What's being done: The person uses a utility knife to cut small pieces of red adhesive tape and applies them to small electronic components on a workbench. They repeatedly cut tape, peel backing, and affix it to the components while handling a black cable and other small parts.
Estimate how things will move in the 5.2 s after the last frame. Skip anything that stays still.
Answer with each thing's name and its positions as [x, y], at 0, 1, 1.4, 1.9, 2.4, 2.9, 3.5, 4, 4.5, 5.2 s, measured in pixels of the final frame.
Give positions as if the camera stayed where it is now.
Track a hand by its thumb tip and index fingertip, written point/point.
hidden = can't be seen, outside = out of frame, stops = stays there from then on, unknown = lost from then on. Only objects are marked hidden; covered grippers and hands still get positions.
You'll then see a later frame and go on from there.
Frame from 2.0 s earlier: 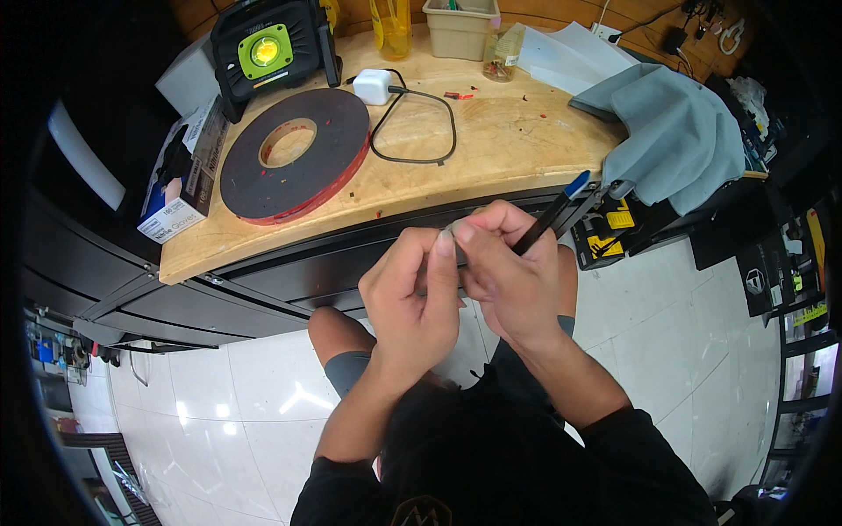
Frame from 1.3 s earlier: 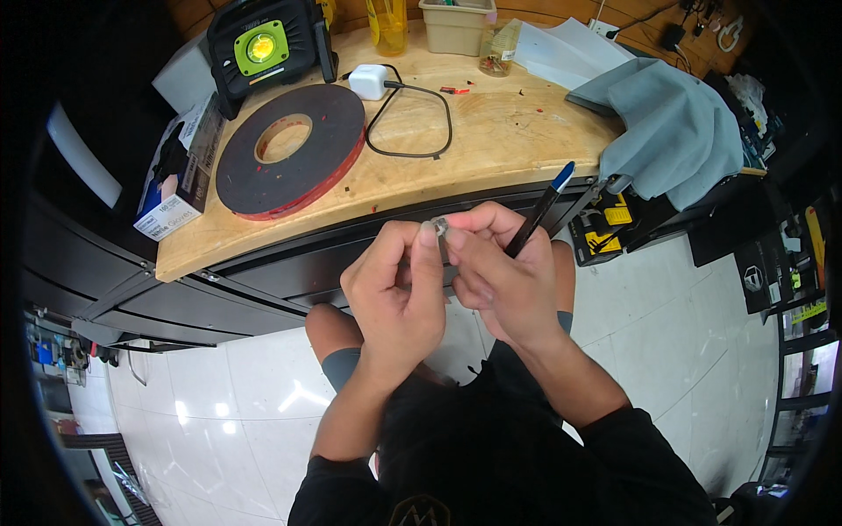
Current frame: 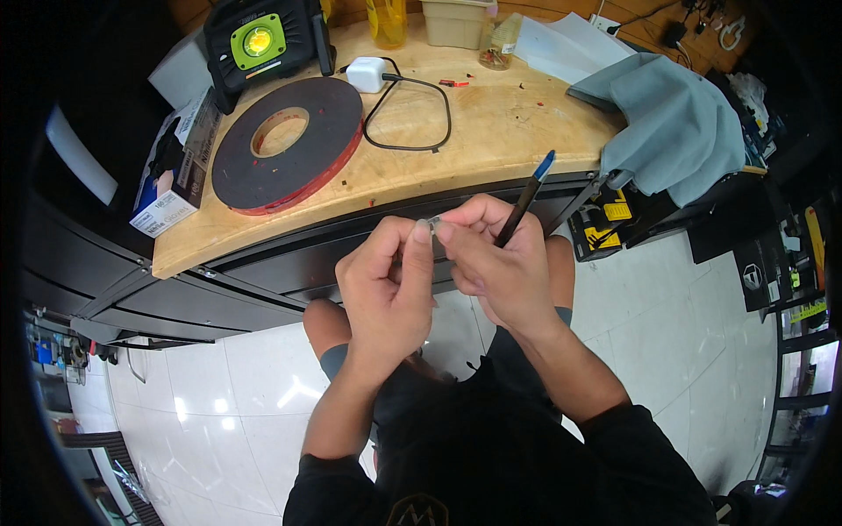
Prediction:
slim utility knife: [525, 200] [526, 203] [527, 203] [525, 201] [498, 228] [493, 228] [508, 221] [467, 273] [467, 303] [464, 312]
small metal letter R: [433, 225] [431, 226] [434, 228] [434, 233] [445, 240] [446, 239] [438, 234] [437, 232] [438, 246] [436, 259]
left hand: [424, 230]/[427, 251] [427, 235]/[430, 255] [429, 236]/[432, 256] [423, 236]/[425, 259] [434, 237]/[432, 257] [435, 241]/[434, 255] [428, 238]/[426, 254] [426, 238]/[424, 255] [427, 242]/[418, 266] [426, 254]/[410, 272]
right hand: [448, 220]/[443, 231] [447, 227]/[440, 227] [449, 224]/[445, 228] [448, 220]/[444, 227] [456, 233]/[449, 225] [455, 229]/[453, 228] [451, 230]/[447, 223] [453, 240]/[454, 226] [475, 262]/[464, 244] [469, 273]/[463, 262]

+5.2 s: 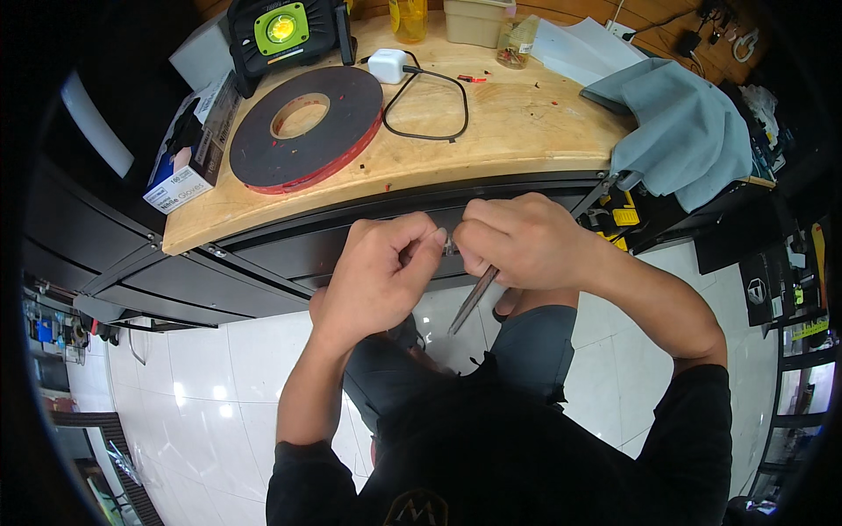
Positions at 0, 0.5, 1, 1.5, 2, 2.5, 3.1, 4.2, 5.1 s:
slim utility knife: [474, 299] [543, 220] [571, 123] [500, 180] [464, 204] [365, 179] [336, 183] [335, 181] [341, 183]
small metal letter R: [449, 245] [446, 220] [437, 184] [428, 148] stops
large roll of red-backed adhesive tape: [307, 128] [307, 128] [307, 128] [308, 127] [294, 133] [300, 148] [305, 151] [305, 159] [296, 141]
left hand: [439, 239]/[423, 256] [435, 215]/[429, 240] [419, 142]/[395, 162] [331, 181]/[305, 125] [286, 200]/[285, 151] [291, 211]/[284, 145] [296, 211]/[279, 145] stops
right hand: [480, 261]/[475, 249] [503, 206]/[525, 200] [536, 132]/[543, 135] [527, 218]/[500, 183] [511, 237]/[462, 192] [412, 190]/[381, 167] [388, 179]/[363, 165] [393, 178]/[360, 163] [416, 204]/[372, 169]

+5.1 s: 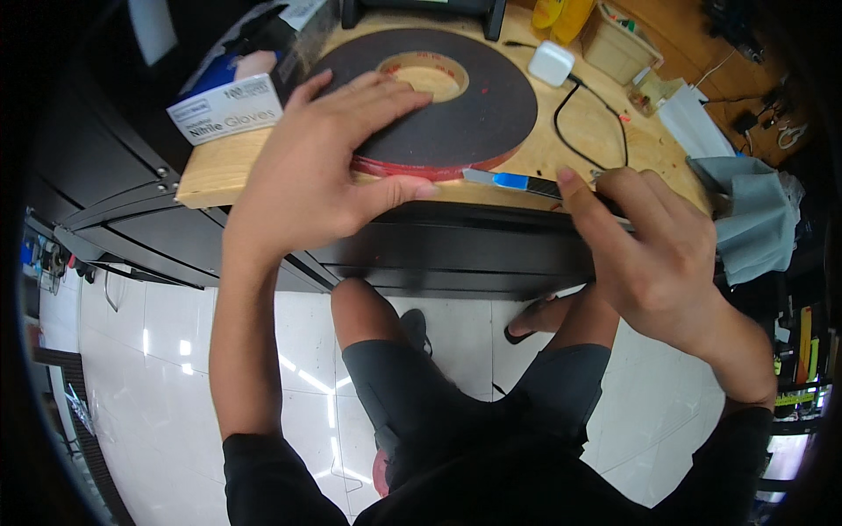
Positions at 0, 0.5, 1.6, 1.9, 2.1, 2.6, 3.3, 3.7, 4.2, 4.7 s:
slim utility knife: [529, 185] hidden [446, 128] [634, 94] [611, 137] [639, 150] stops
small metal letter R: [631, 186] [631, 186] [631, 186] [631, 186] [631, 186] [631, 186] [642, 215] [647, 231] [665, 259] [670, 262]
large roll of red-backed adhesive tape: [424, 100] [445, 81] [418, 91] stops
small strip of red tape: hidden hidden hidden [532, 217] [591, 209] [644, 218] [666, 189] [658, 227] [654, 248] [653, 247]
left hand: [419, 198]/[417, 95] [452, 185]/[449, 75] [382, 156]/[380, 151] [521, 225]/[518, 217] [562, 193]/[573, 203] [594, 204]/[583, 194] [615, 175]/[598, 162] [630, 246]/[623, 202] [648, 269]/[646, 224] [651, 263]/[647, 222]

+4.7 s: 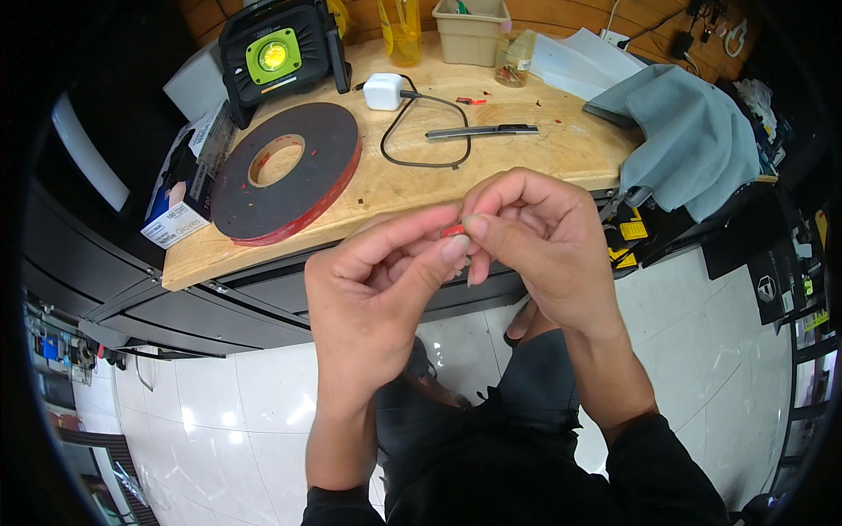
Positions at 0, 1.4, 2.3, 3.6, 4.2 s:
small metal letter R: [455, 239] [464, 250] [466, 253] [480, 249] [469, 262]
small strip of red tape: [453, 230] [458, 237] hidden [483, 230] [467, 254]
left hand: [455, 246]/[448, 207] [455, 250]/[450, 214] [446, 256]/[445, 223] [457, 234]/[459, 221] [474, 264]/[459, 242]
right hand: [475, 223]/[475, 220] [472, 230]/[473, 224] [471, 240]/[479, 230] [496, 242]/[488, 241] [479, 259]/[480, 253]

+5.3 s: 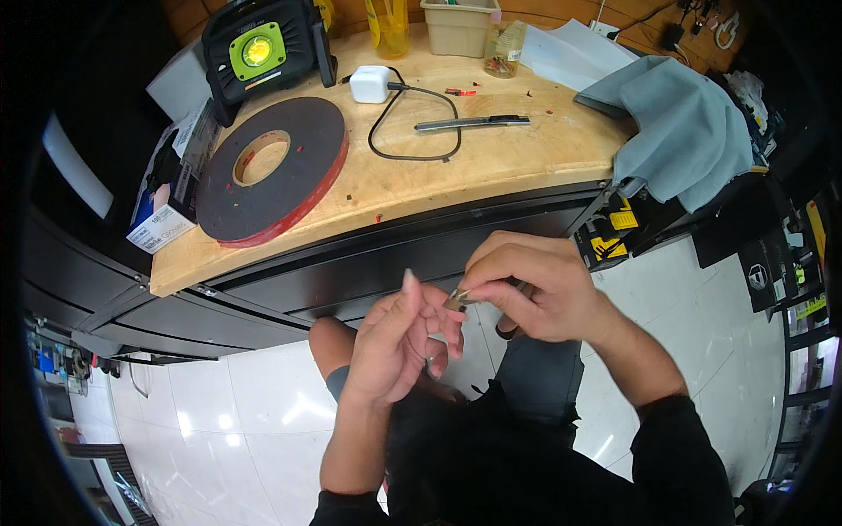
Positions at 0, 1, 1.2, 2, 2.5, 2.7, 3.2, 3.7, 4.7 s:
slim utility knife: [472, 122] [456, 131] [451, 123] [470, 130] [470, 130] [470, 130] [470, 130] [470, 130] [447, 176]
small metal letter R: [457, 300] [408, 229] [403, 229] [436, 278] [446, 283] [447, 292] [451, 285] [393, 233] [395, 219]
small strip of red tape: [459, 295] [416, 216] [413, 217] [437, 245] [456, 267] [453, 277] [412, 248] [378, 224] [406, 206]
left hand: [405, 283]/[449, 312] [397, 237]/[419, 228] [391, 240]/[410, 228] [408, 273]/[448, 257] [460, 295]/[442, 259] [459, 303]/[434, 282] [427, 292]/[452, 306] [395, 244]/[408, 240] [401, 225]/[408, 223]
right hand: [478, 287]/[472, 284] [481, 131]/[477, 122] [479, 126]/[473, 116] [465, 268]/[448, 255] [462, 289]/[462, 287] [462, 296]/[460, 292] [494, 294]/[459, 269] [492, 157]/[482, 128] [537, 199]/[470, 170]

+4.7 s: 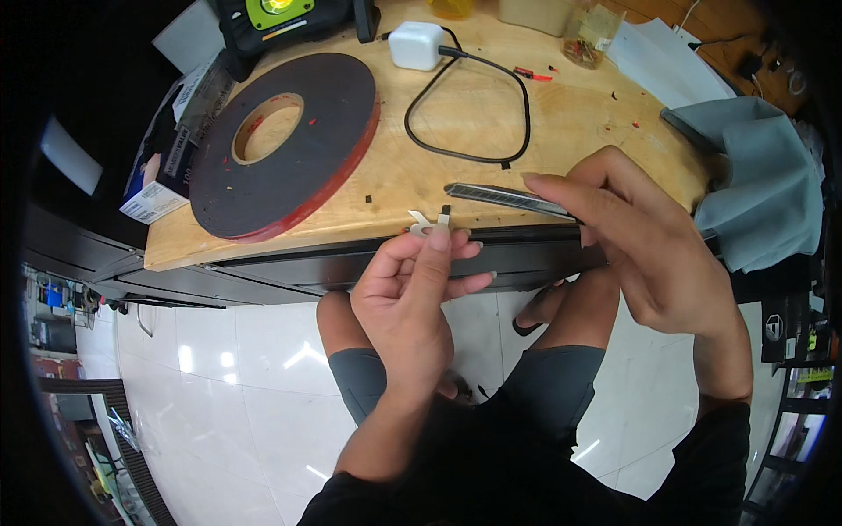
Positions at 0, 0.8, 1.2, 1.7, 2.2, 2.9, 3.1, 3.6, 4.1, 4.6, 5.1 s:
slim utility knife: [513, 200] [504, 222] [529, 241] [522, 246] [522, 245] [522, 241] [514, 239] [512, 240] [515, 240] [516, 243] [624, 276]
small metal letter R: [429, 225] [445, 232] [444, 228] [445, 231] stops
small strip of red tape: [446, 210] [464, 223] [465, 220] [466, 221] [466, 221] [470, 219] [469, 221] [475, 227] [472, 223] [471, 224] hidden
left hand: [435, 236]/[444, 232] [450, 240]/[452, 239] [447, 241]/[449, 240] [452, 247]/[448, 244] [452, 247]/[447, 243] [446, 238]/[453, 240] [441, 241]/[451, 244] [459, 259]/[447, 245] [445, 243]/[452, 246] [455, 252]/[452, 244] [455, 249]/[450, 239]
right hand: [611, 239]/[541, 188] [526, 270]/[534, 257] [536, 261]/[545, 244] [534, 267]/[541, 247] [538, 267]/[543, 248] [544, 264]/[547, 244] [542, 267]/[546, 243] [542, 273]/[542, 244] [541, 269]/[541, 243] [545, 276]/[544, 244] [631, 292]/[636, 276]

